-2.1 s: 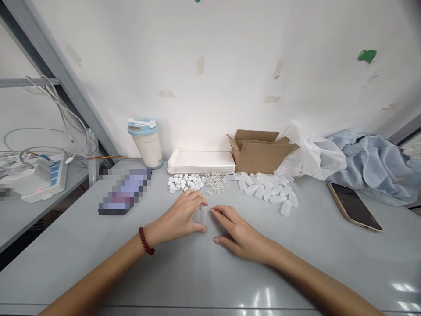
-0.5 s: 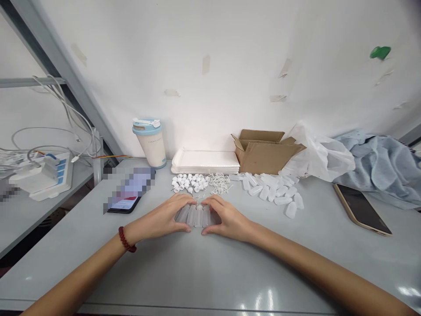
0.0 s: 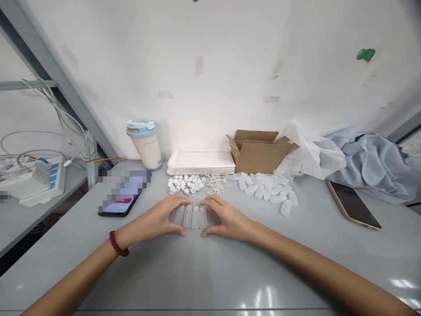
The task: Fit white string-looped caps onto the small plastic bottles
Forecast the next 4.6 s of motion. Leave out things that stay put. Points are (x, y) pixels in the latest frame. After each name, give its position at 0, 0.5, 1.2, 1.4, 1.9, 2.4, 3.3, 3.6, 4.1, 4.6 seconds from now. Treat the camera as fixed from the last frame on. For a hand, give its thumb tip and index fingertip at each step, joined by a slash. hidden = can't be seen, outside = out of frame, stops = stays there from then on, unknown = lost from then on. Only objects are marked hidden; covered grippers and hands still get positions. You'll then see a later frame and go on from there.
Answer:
small translucent plastic bottle: hidden hidden hidden hidden (248, 184) (230, 205) (227, 213) (228, 215) (228, 221) (224, 220)
white cap with string loop: hidden hidden (217, 177) (216, 170) (219, 173) (218, 197) (222, 207) stops
left hand: (188, 231)/(193, 205) (213, 193)/(217, 191) (220, 177)/(219, 180) (219, 169)/(218, 170) (223, 172)/(221, 173) (217, 198)/(221, 199) (217, 218)/(225, 213) (216, 216)/(226, 211) (226, 231)/(233, 209) (221, 225)/(229, 210)
right hand: (203, 239)/(198, 205) (248, 189)/(243, 182) (240, 191)/(240, 187) (245, 189)/(242, 186) (247, 188)/(249, 188) (231, 208)/(230, 202) (228, 222)/(222, 205) (230, 215)/(221, 205) (232, 212)/(218, 206) (223, 218)/(215, 209)

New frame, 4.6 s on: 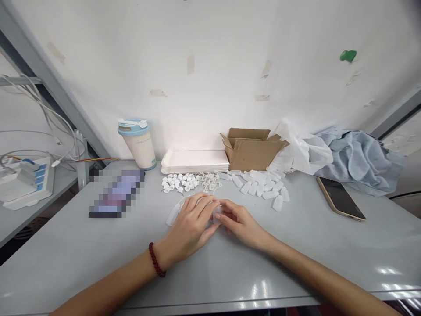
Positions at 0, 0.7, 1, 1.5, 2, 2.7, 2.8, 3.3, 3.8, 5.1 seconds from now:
small translucent plastic bottle: (216, 215) (209, 215) stops
small translucent plastic bottle: hidden hidden hidden hidden hidden hidden (237, 181) (232, 187) (222, 200) (221, 207)
white cap with string loop: (218, 205) (209, 204) (206, 205) stops
white cap with string loop: hidden hidden hidden hidden hidden (206, 182) (204, 178) (203, 181) (213, 196) (221, 198)
left hand: (215, 221)/(222, 206) (208, 223)/(211, 206) (206, 225)/(209, 210) (203, 224)/(209, 210) (208, 218)/(211, 203) (203, 187)/(210, 188) (201, 183)/(207, 182) (203, 188)/(205, 180) (211, 197)/(218, 193) (218, 215)/(224, 198)
right hand: (216, 214)/(209, 206) (216, 218)/(211, 209) (215, 218)/(208, 212) (213, 223)/(206, 214) (224, 204)/(218, 201) (238, 187)/(233, 185) (240, 186)/(233, 185) (236, 192)/(233, 189) (226, 206)/(223, 197) (221, 208)/(216, 197)

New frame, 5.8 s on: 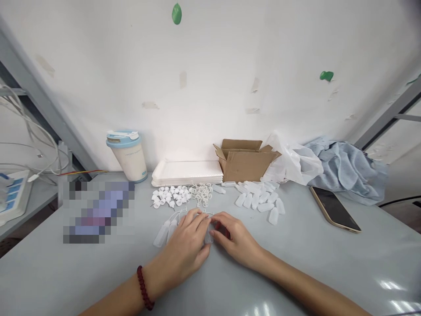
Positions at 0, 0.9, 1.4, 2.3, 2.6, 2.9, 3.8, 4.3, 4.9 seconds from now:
small translucent plastic bottle: hidden hidden hidden hidden (234, 198) (227, 207) (218, 227) (216, 230) (220, 229)
white cap with string loop: hidden hidden hidden (205, 188) (194, 183) (201, 213) (209, 226) (211, 228) (216, 215)
left hand: (204, 240)/(216, 223) (198, 243)/(208, 226) (205, 243)/(209, 219) (203, 188)/(207, 191) (195, 183)/(195, 185) (198, 213)/(201, 217) (205, 224)/(210, 228) (209, 229)/(212, 230) (211, 232)/(216, 223)
right hand: (214, 231)/(207, 226) (213, 236)/(204, 225) (215, 230)/(207, 220) (238, 202)/(232, 204) (242, 202)/(233, 202) (227, 211)/(225, 203) (215, 235)/(212, 227) (216, 235)/(212, 223) (218, 222)/(212, 223)

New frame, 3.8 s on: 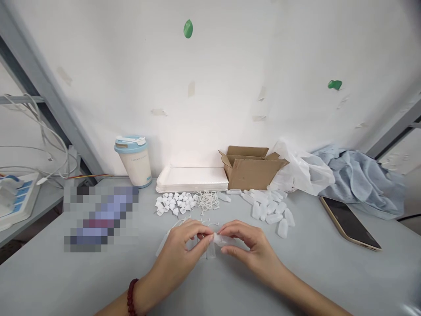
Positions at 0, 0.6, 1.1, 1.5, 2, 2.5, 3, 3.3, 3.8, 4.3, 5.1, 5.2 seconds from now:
small translucent plastic bottle: (224, 240) (223, 243) (227, 242) (226, 241) (221, 247) (216, 246) stops
small translucent plastic bottle: hidden hidden hidden hidden hidden hidden hidden hidden hidden (253, 212) (221, 240) (222, 240)
white cap with string loop: (215, 237) (217, 239) (223, 226) (224, 225) (219, 233) (218, 231) (217, 229) (217, 228) (217, 228) (217, 228) hidden hidden
white cap with string loop: hidden hidden hidden hidden hidden hidden hidden hidden (212, 200) (208, 187) (213, 229) (214, 229)
left hand: (212, 236)/(216, 240) (216, 241)/(218, 242) (218, 245)/(223, 234) (221, 247)/(230, 229) (217, 255)/(225, 239) (214, 254)/(222, 239) (218, 258)/(223, 234) (208, 222)/(210, 214) (212, 203)/(211, 210) (213, 188)/(209, 189) (212, 231)/(215, 232) (212, 232)/(216, 232)
right hand: (222, 248)/(219, 239) (223, 248)/(218, 235) (225, 234)/(218, 235) (226, 230)/(216, 230) (224, 243)/(218, 238) (224, 243)/(216, 235) (227, 236)/(221, 230) (250, 209)/(244, 204) (252, 209)/(253, 210) (250, 212)/(250, 212) (225, 249)/(218, 229) (226, 249)/(217, 229)

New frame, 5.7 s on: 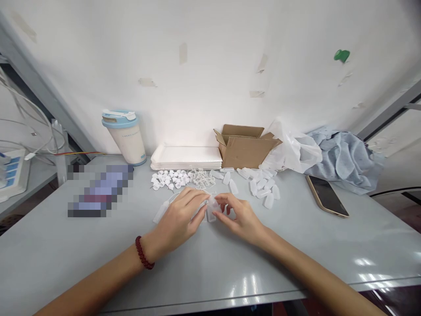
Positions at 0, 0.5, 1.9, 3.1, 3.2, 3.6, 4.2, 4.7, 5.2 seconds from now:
small translucent plastic bottle: (214, 205) (215, 205) (215, 202) (217, 203) (219, 201) (227, 200) (221, 209) stops
left hand: (204, 206)/(214, 199) (205, 208)/(213, 197) (209, 199)/(211, 205) (212, 205)/(216, 215) (210, 204)/(215, 202) (224, 207)/(230, 193) (223, 216)/(226, 203) (218, 219)/(222, 205) (215, 201)/(217, 192)
right hand: (216, 212)/(214, 200) (217, 211)/(214, 200) (217, 210)/(212, 195) (216, 211)/(208, 196) (217, 207)/(210, 194) (221, 199)/(219, 191) (227, 202)/(223, 203) (223, 207)/(217, 203) (223, 204)/(220, 202)

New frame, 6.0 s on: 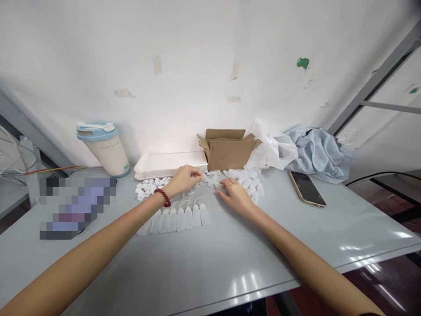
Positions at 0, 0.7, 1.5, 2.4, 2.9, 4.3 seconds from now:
small translucent plastic bottle: (220, 186) (203, 199) (202, 203) (204, 201) (207, 199) (210, 213)
white cap with string loop: (202, 177) (192, 198) (194, 202) (199, 197) (205, 191) hidden
left hand: (202, 177)/(203, 182) (193, 201)/(193, 204) (196, 203)/(195, 202) (195, 209)/(202, 197) (200, 216)/(211, 202) (211, 222)/(213, 207)
right hand: (218, 191)/(219, 186) (208, 203)/(201, 197) (207, 207)/(198, 201) (205, 208)/(200, 198) (207, 204)/(205, 193) (210, 208)/(211, 216)

